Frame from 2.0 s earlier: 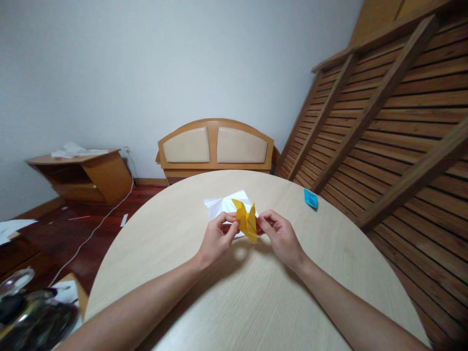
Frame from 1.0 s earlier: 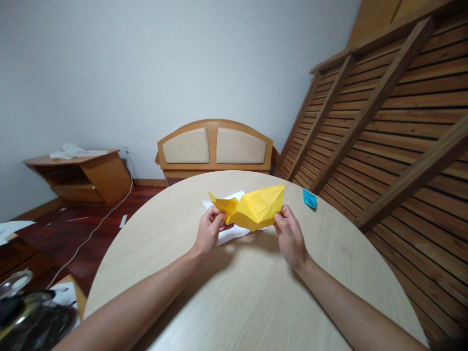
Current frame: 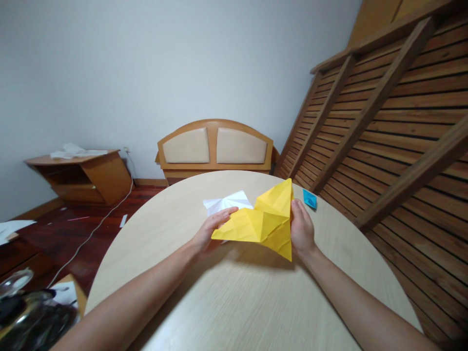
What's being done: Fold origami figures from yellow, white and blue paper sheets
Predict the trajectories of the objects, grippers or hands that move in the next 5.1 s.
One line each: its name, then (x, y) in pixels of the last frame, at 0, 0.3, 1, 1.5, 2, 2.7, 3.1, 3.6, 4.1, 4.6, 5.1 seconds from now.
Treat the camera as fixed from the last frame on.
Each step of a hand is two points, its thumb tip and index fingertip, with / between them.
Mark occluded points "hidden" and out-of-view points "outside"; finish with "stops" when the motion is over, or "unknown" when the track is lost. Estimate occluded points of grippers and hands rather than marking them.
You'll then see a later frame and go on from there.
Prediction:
yellow paper sheet: (262, 220) (264, 214) (262, 222) (255, 210) (234, 214) (238, 217) (227, 207) stops
blue origami paper: (310, 200) (310, 200) (310, 200) (310, 200) (310, 200) (310, 200) (310, 200) (306, 201) (232, 218) (231, 225) (232, 232)
left hand: (230, 213)/(237, 210) (225, 206)/(222, 204) (233, 211)/(226, 218) (224, 204)/(217, 208) (215, 210)/(207, 205) (209, 225)/(219, 221) (202, 213)/(215, 207) (215, 218)/(224, 214) (239, 222)/(235, 209) (239, 225)/(241, 223) (242, 229)/(244, 228)
right hand: (292, 199)/(284, 205) (295, 194)/(293, 199) (290, 196)/(291, 198) (289, 197)/(291, 195) (261, 237)/(254, 228) (266, 229)/(265, 236) (292, 211)/(290, 207) (307, 210)/(309, 204) (260, 218)/(254, 216) (249, 230)/(247, 225) (251, 231)/(247, 230)

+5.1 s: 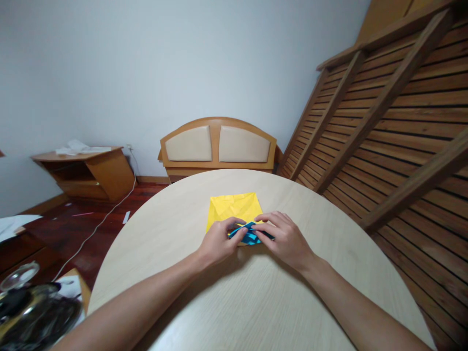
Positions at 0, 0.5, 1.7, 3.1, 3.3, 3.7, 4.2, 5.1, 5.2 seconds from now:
blue origami paper: (247, 234) (245, 236) (250, 238) (239, 228) (240, 228) (240, 229) (240, 229) (240, 235) (241, 233)
left hand: (247, 228)/(248, 228) (243, 226)/(245, 230) (244, 231)/(245, 231) (240, 220)/(239, 223) (240, 221)/(239, 224) (240, 221)/(238, 224) (240, 221)/(239, 223) (244, 227)/(241, 230) (245, 227)/(242, 227)
right hand: (256, 231)/(252, 230) (255, 239)/(247, 237) (253, 234)/(247, 226) (254, 241)/(245, 240) (255, 243)/(245, 242) (256, 243)/(245, 245) (257, 244)/(245, 244) (250, 239)/(250, 241) (250, 237)/(250, 239)

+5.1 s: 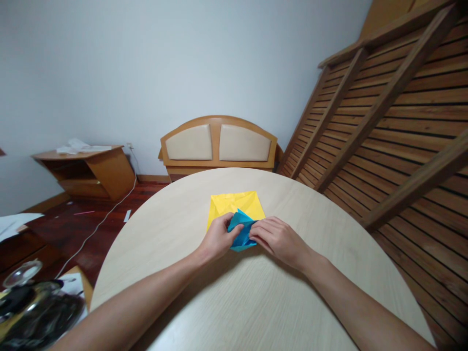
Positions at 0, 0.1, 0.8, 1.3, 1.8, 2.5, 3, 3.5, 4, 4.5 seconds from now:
blue origami paper: (244, 231) (244, 230) (250, 221) (248, 217) (245, 219) (246, 221) (246, 220) (243, 212) (248, 227) (250, 237)
left hand: (245, 225)/(242, 228) (246, 225)/(244, 225) (246, 226)/(251, 226) (243, 217)/(247, 219) (236, 212)/(234, 225) (242, 215)/(240, 226) (241, 215)/(240, 228) (234, 208)/(237, 216) (233, 218)/(241, 214) (238, 229)/(252, 215)
right hand: (251, 237)/(251, 239) (251, 235)/(251, 237) (254, 230)/(253, 231) (262, 224)/(254, 221) (262, 240)/(256, 240) (254, 239)/(261, 205) (256, 233)/(259, 230) (271, 221)/(271, 223) (265, 224)/(264, 206) (260, 231)/(259, 227)

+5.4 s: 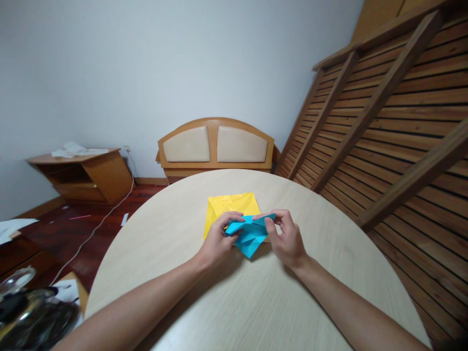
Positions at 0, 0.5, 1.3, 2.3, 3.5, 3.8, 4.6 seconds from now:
blue origami paper: (250, 234) (257, 239) (245, 231) (255, 232) (259, 241) (257, 242) (253, 240)
left hand: (239, 234)/(243, 222) (238, 244)/(256, 228) (229, 215)/(231, 220) (248, 233)/(245, 215) (247, 229)/(254, 226) (250, 234)/(255, 226) (242, 229)/(251, 229)
right hand: (265, 220)/(265, 217) (268, 214)/(269, 203) (253, 230)/(254, 205) (265, 219)/(258, 218) (260, 222)/(262, 224) (259, 228)/(253, 228) (255, 238)/(247, 237)

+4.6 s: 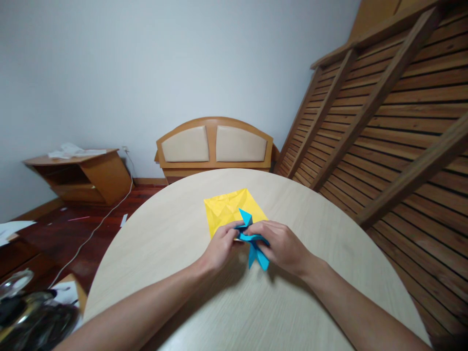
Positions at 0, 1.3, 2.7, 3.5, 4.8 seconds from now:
left hand: (242, 229)/(251, 229) (238, 217)/(243, 231) (243, 233)/(247, 236) (238, 221)/(236, 229) (238, 227)/(240, 218)
right hand: (255, 238)/(247, 237) (259, 233)/(250, 236) (253, 243)/(244, 238) (252, 235)/(249, 240) (259, 224)/(262, 198)

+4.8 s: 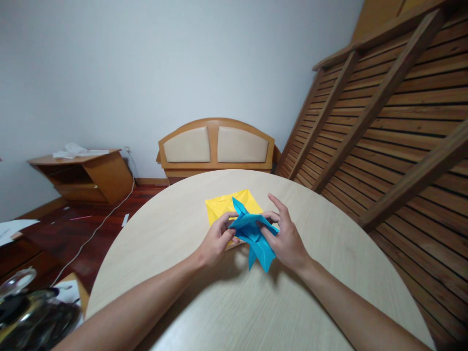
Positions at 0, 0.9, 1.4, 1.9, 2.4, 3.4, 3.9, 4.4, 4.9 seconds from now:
blue origami paper: (254, 234) (254, 239) (254, 230) (259, 226) (248, 222) (246, 210) (241, 209) (238, 217) (252, 221)
left hand: (240, 228)/(242, 218) (249, 242)/(255, 227) (241, 229)/(239, 234) (243, 225)/(237, 238) (237, 215)/(234, 231) (238, 218)/(238, 222) (235, 217)/(234, 214) (231, 209)/(229, 205) (232, 211)/(232, 206)
right hand: (261, 225)/(264, 199) (253, 237)/(252, 239) (263, 218)/(266, 220) (272, 207)/(275, 206) (238, 260)/(242, 238) (257, 232)/(248, 226) (260, 230)/(251, 226) (275, 227)/(258, 222) (288, 216)/(278, 212)

